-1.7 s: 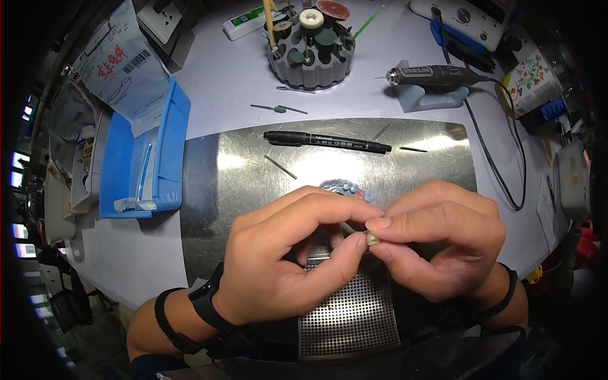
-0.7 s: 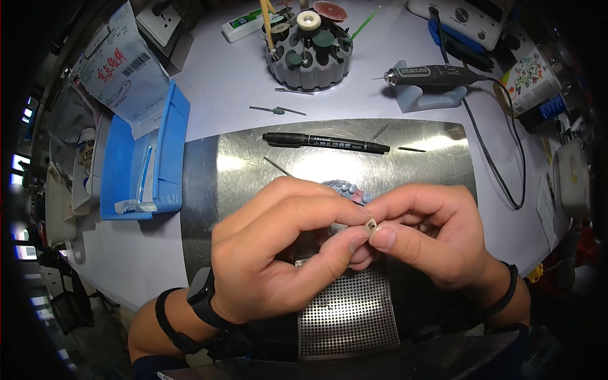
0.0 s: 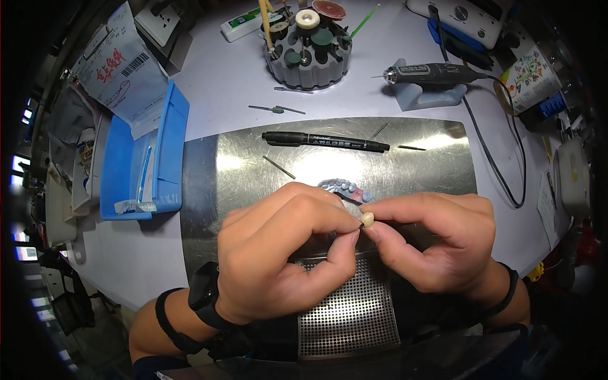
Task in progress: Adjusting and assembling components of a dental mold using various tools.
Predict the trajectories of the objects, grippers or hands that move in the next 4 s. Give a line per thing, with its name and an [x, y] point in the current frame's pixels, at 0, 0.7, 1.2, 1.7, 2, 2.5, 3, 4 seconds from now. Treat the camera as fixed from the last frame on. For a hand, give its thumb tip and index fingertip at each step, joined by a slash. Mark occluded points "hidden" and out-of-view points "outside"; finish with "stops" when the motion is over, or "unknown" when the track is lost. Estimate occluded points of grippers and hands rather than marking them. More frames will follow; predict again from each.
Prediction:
ivory dental crown: [367, 218] [364, 228] [376, 215] [387, 203] [389, 181] hidden hidden hidden
small metal abutment: [362, 226] hidden hidden [361, 220] [357, 210] [353, 206] [355, 219] hidden
blue dental arch model: [339, 187] [339, 187] [339, 187] [339, 187] [339, 187] [349, 192] [348, 198] hidden
small pink gum piece: [357, 194] [357, 194] [357, 194] [357, 194] [357, 194] [359, 200] [257, 178] [86, 143]
left hand: [343, 235]/[345, 220] [348, 235]/[341, 211] [347, 236]/[353, 212] [345, 231]/[342, 213] [341, 220]/[337, 206] [332, 215]/[333, 205] [334, 226]/[338, 215] [356, 224]/[351, 212]
right hand: [371, 227]/[375, 210] [375, 230]/[375, 213] [367, 243]/[369, 225] [385, 214]/[392, 192] [399, 193]/[404, 180] [369, 212]/[374, 192] [373, 200]/[377, 198] [298, 149]/[282, 96]

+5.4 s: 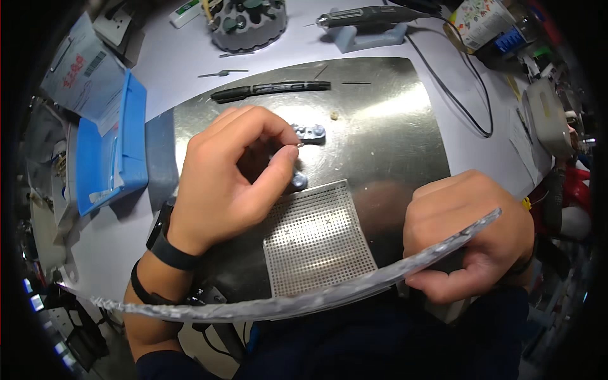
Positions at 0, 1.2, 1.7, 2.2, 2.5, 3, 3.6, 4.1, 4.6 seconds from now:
ivory dental crown: [334, 116] [334, 116] [334, 116] [334, 116] [334, 116] [320, 152] stops
small metal abutment: [300, 144] [251, 98] [246, 116] [251, 106] [276, 129] [314, 157] stops
left hand: [286, 152]/[282, 145] [238, 110]/[235, 101] [233, 119]/[237, 110] [244, 116]/[237, 106] [267, 138]/[262, 126] [296, 167]/[290, 152] [307, 169]/[298, 149] [308, 167]/[299, 146] [304, 168]/[296, 150]
right hand: [410, 280]/[417, 264] [350, 82]/[356, 81] [339, 73]/[359, 76] [357, 70]/[360, 69] [355, 121]/[354, 106] [332, 169]/[326, 139] [327, 163]/[322, 135] [329, 160]/[325, 131] [326, 158]/[324, 134]

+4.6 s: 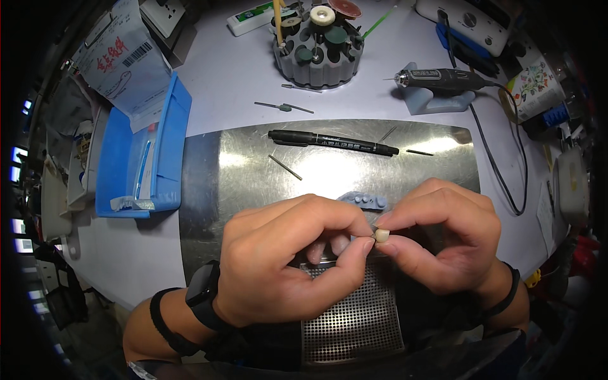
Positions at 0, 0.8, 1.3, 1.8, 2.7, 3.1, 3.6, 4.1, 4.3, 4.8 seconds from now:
right hand: [381, 239]/[387, 219] [382, 233]/[381, 205] [380, 242]/[386, 214] [383, 237]/[388, 216] [382, 250]/[390, 232] [389, 245]/[366, 218] [385, 239]/[372, 218] [384, 241]/[387, 217] stops

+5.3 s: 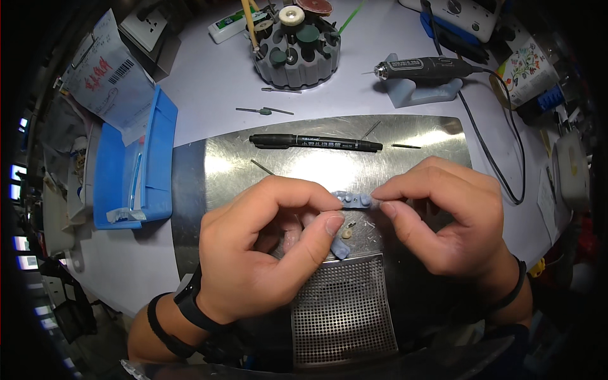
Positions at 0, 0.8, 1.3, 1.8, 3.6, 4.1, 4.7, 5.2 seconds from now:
ivory dental crown: [347, 234] hidden hidden [392, 180] [368, 241] [378, 240] [374, 248] [370, 236]
small metal abutment: [351, 225] [351, 225] [351, 225] [351, 225] hidden [370, 239] [367, 246] [363, 235]
left hand: [331, 223]/[326, 203] [329, 226]/[332, 208] [334, 240]/[336, 221] [330, 232]/[338, 216] [344, 253]/[334, 213] [347, 254]/[343, 216] [350, 253]/[350, 237] [349, 247]/[345, 230]
right hand: [398, 209]/[388, 197] [398, 180]/[399, 166] [396, 186]/[395, 174] [394, 189]/[392, 176] [372, 248]/[371, 223] [379, 248]/[385, 224] [377, 251]/[378, 233] [369, 256]/[382, 215]

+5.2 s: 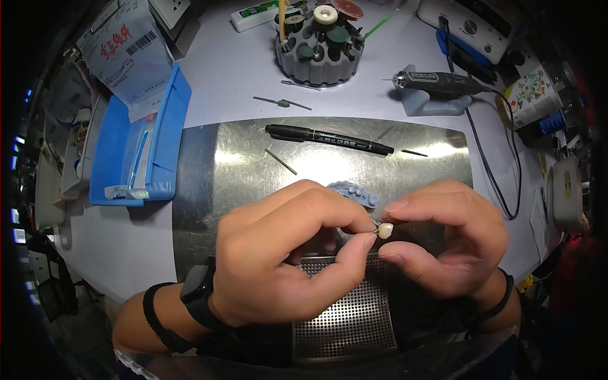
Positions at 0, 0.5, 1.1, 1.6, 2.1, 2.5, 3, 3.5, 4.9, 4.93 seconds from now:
ivory dental crown: [385, 231] [388, 236] [385, 239] [383, 240] [385, 237] [376, 244] [384, 240] [394, 185] [383, 184] [383, 184]
small metal abutment: [376, 231] [378, 235] hidden hidden hidden hidden hidden [359, 207] [372, 221] [375, 219]
left hand: [360, 242]/[360, 224] [361, 243]/[361, 223] [356, 243]/[364, 226] [356, 243]/[362, 230] [361, 247]/[365, 225] [363, 246]/[362, 227] [353, 243]/[357, 224] [349, 215]/[344, 200] [351, 230]/[350, 215] [350, 233]/[351, 211]
right hand: [380, 252]/[398, 212] [383, 243]/[398, 218] [384, 245]/[389, 227] [387, 245]/[388, 227] [385, 243]/[393, 223] [378, 251]/[386, 231] [387, 244]/[395, 224] [405, 194]/[410, 184] [383, 221]/[389, 213] [385, 220]/[391, 212]

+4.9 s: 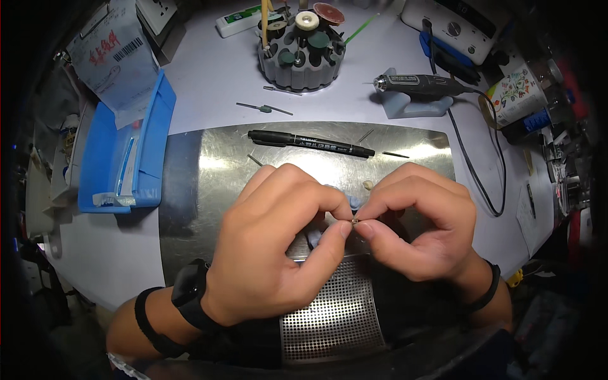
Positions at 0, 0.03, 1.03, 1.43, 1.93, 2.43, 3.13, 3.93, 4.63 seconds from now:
blue dental arch model: [333, 211] [333, 211] [333, 193] [335, 193] [336, 193] [328, 202] [317, 207] [324, 209] [329, 206]
left hand: [334, 231]/[332, 216] [333, 234]/[333, 213] [336, 242]/[332, 176] [334, 244]/[332, 176] [335, 241]/[334, 177] [336, 253]/[332, 188] [324, 216]/[323, 195] [333, 210]/[329, 192] [338, 207]/[333, 187]
right hand: [365, 222]/[371, 213] [367, 221]/[372, 212] [361, 196]/[373, 190] [362, 197]/[371, 192] [381, 194]/[370, 184] [406, 186]/[389, 168] [376, 162]/[378, 141] [442, 81]/[429, 64] outside

